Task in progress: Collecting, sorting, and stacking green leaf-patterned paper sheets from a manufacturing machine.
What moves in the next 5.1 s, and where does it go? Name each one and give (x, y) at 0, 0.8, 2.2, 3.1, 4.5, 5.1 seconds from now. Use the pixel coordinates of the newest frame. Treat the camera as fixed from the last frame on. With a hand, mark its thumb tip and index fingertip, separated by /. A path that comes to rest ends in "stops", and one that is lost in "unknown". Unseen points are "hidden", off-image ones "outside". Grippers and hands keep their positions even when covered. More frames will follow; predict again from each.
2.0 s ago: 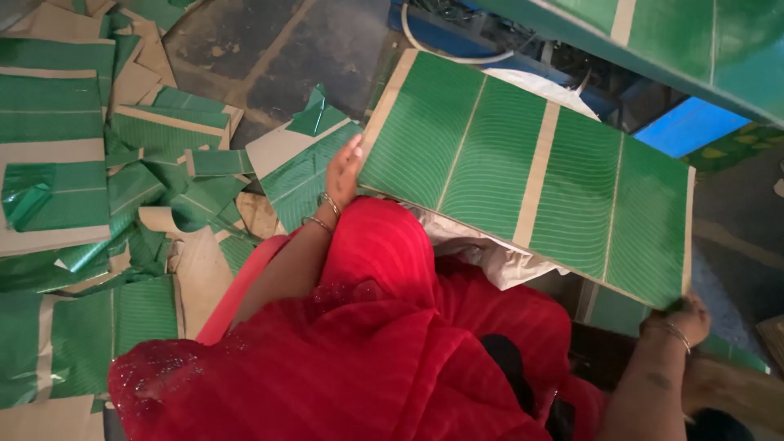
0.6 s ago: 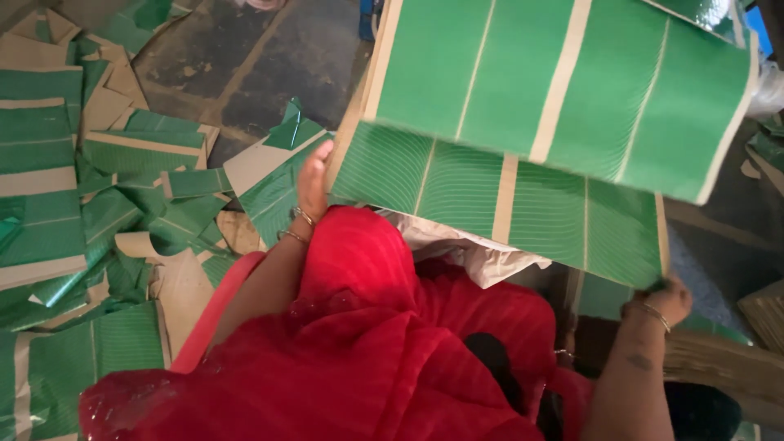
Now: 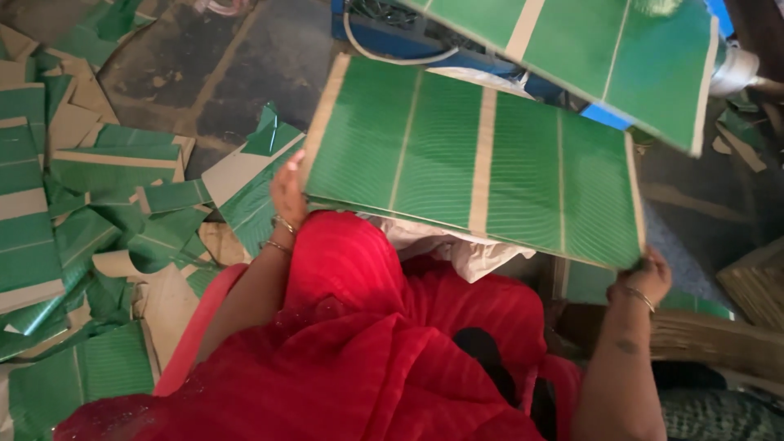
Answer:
left hand: (291, 164)/(301, 154) (304, 170)/(305, 156) (290, 165)/(294, 157) (296, 165)/(303, 154) (304, 170)/(303, 153) (312, 173)/(306, 150)

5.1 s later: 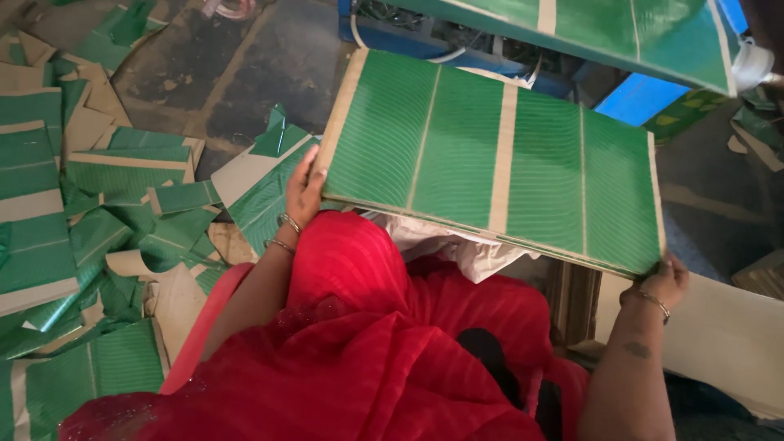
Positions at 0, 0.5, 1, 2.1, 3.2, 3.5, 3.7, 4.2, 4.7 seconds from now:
stack of green leaf-patterned sheets: (496, 159) (487, 189) (488, 158) (489, 155) (492, 154) (501, 162) (498, 191) (502, 154) (498, 156)

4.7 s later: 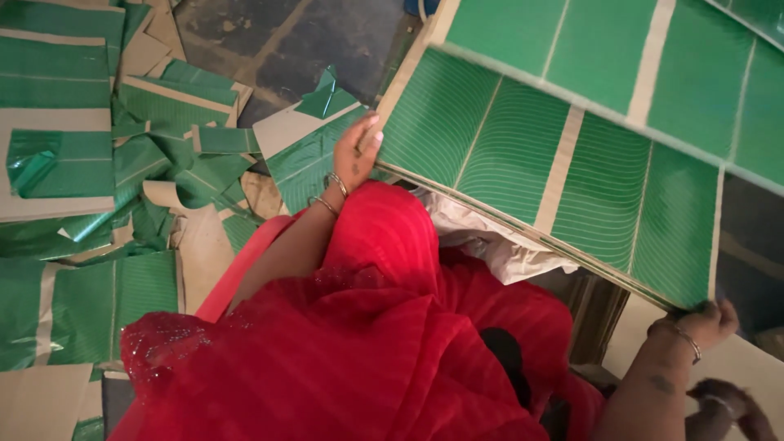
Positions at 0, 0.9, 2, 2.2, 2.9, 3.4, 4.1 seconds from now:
stack of green leaf-patterned sheets: (557, 165) (545, 199) (558, 164) (552, 202) (538, 211) (555, 161) (542, 195)
left hand: (378, 135)/(375, 117) (369, 133)/(368, 118) (374, 138)/(373, 123) (376, 139)/(371, 113) (357, 131)/(339, 98) (375, 140)/(368, 110) (362, 131)/(361, 108)
right hand: (713, 306)/(725, 301) (709, 300)/(713, 292) (722, 307)/(713, 300) (722, 310)/(720, 304) (728, 304)/(722, 298) (717, 303)/(713, 297) (714, 302)/(699, 293)

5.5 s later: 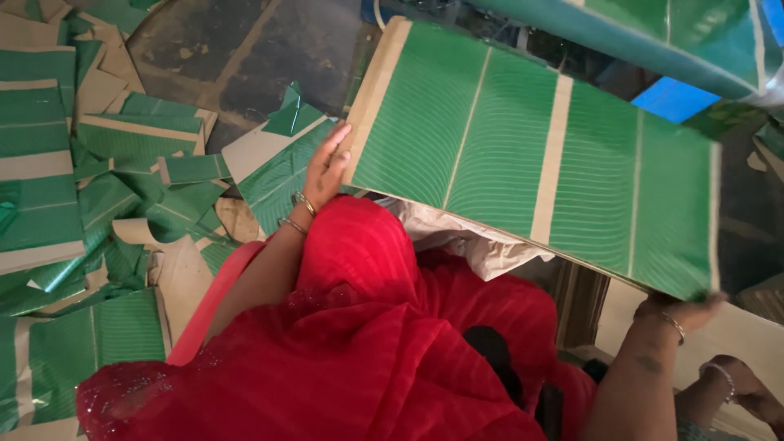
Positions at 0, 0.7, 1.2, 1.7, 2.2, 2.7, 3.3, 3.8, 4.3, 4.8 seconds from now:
stack of green leaf-patterned sheets: (539, 159) (522, 212) (531, 150) (530, 193) (534, 153) (530, 179) (521, 151) (522, 156) (525, 219) (529, 192)
left hand: (344, 155)/(347, 127) (330, 142)/(301, 112) (339, 149)/(338, 138) (350, 151)/(339, 117) (348, 153)/(344, 129) (346, 153)/(344, 136) (296, 141)/(305, 111) (276, 132)/(300, 113) (348, 152)/(343, 113) (352, 144)/(342, 121)
right hand: (735, 301)/(716, 275) (715, 282)/(702, 272) (703, 278)/(699, 271) (708, 278)/(702, 273) (698, 280)/(698, 274) (697, 282)/(688, 272) (694, 275)/(695, 265) (698, 278)/(696, 268) (749, 304)/(729, 280) (733, 290)/(716, 297)

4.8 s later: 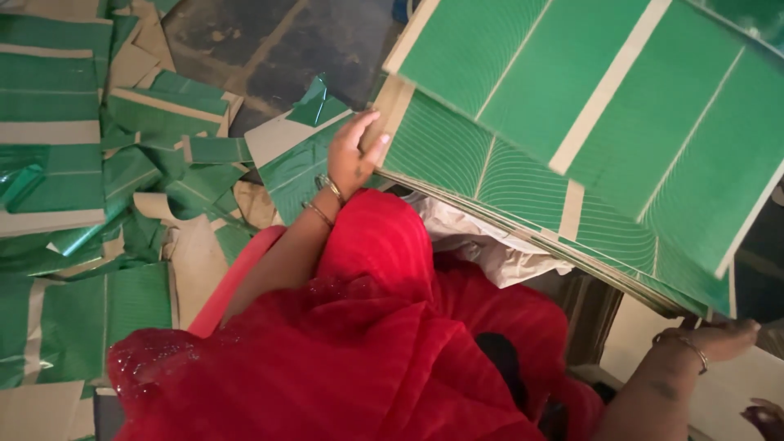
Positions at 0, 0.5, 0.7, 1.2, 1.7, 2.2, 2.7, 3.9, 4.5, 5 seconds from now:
stack of green leaf-patterned sheets: (554, 202) (555, 158) (554, 162) (550, 176) (560, 165) (550, 206) (560, 161) (503, 242) (569, 233) (729, 306)
loose stack of green leaf-patterned sheets: hidden hidden hidden hidden hidden hidden hidden (596, 221) (555, 176) (527, 233)
left hand: (383, 137)/(376, 113) (372, 134)/(371, 113) (378, 136)/(371, 114) (341, 132)/(341, 95) (366, 134)/(372, 119) (366, 134)/(345, 94) (373, 138)/(375, 114) (401, 113)/(399, 91) (347, 114)/(364, 129) (366, 132)/(366, 133)
right hand: (750, 322)/(732, 327) (735, 303)/(720, 294) (730, 301)/(717, 294) (744, 313)/(726, 299) (725, 304)/(715, 293) (745, 310)/(732, 292) (720, 313)/(725, 302) (743, 361)/(740, 354) (722, 352)/(724, 366) (735, 330)/(734, 359)

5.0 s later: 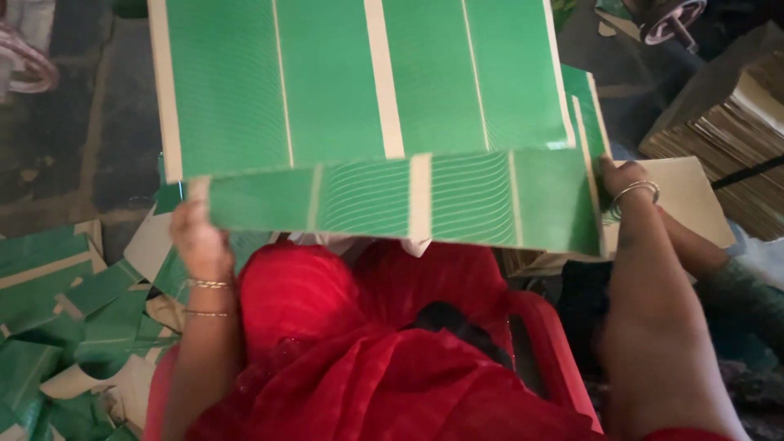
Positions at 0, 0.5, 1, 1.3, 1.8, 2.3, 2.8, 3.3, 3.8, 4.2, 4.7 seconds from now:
stack of green leaf-patterned sheets: (586, 141) (607, 159) (629, 193) (629, 193) (629, 193) hidden hidden hidden hidden hidden hidden
loose stack of green leaf-patterned sheets: (404, 190) (382, 177) (381, 183) (366, 208) (372, 159) (378, 175) (369, 164) (396, 193) (383, 160) (383, 169) (402, 179)
left hand: (198, 201)/(201, 201) (181, 228)/(174, 216) (192, 232)/(195, 229) (176, 232)/(179, 226) (139, 252)/(158, 234) (184, 226)/(174, 233) (226, 226)/(186, 220) (156, 200)/(142, 206) (248, 214)/(191, 202) (248, 218)/(188, 198) (239, 203)/(197, 174)
right hand: (603, 155)/(618, 175) (630, 154)/(647, 172) (485, 269)/(464, 222) (464, 263)/(448, 207) (453, 242)/(426, 202) (455, 235)/(420, 206) (454, 236)/(428, 190) (458, 232)/(437, 180) (477, 210)/(450, 184) (468, 233)/(448, 192) (456, 204)/(461, 178)

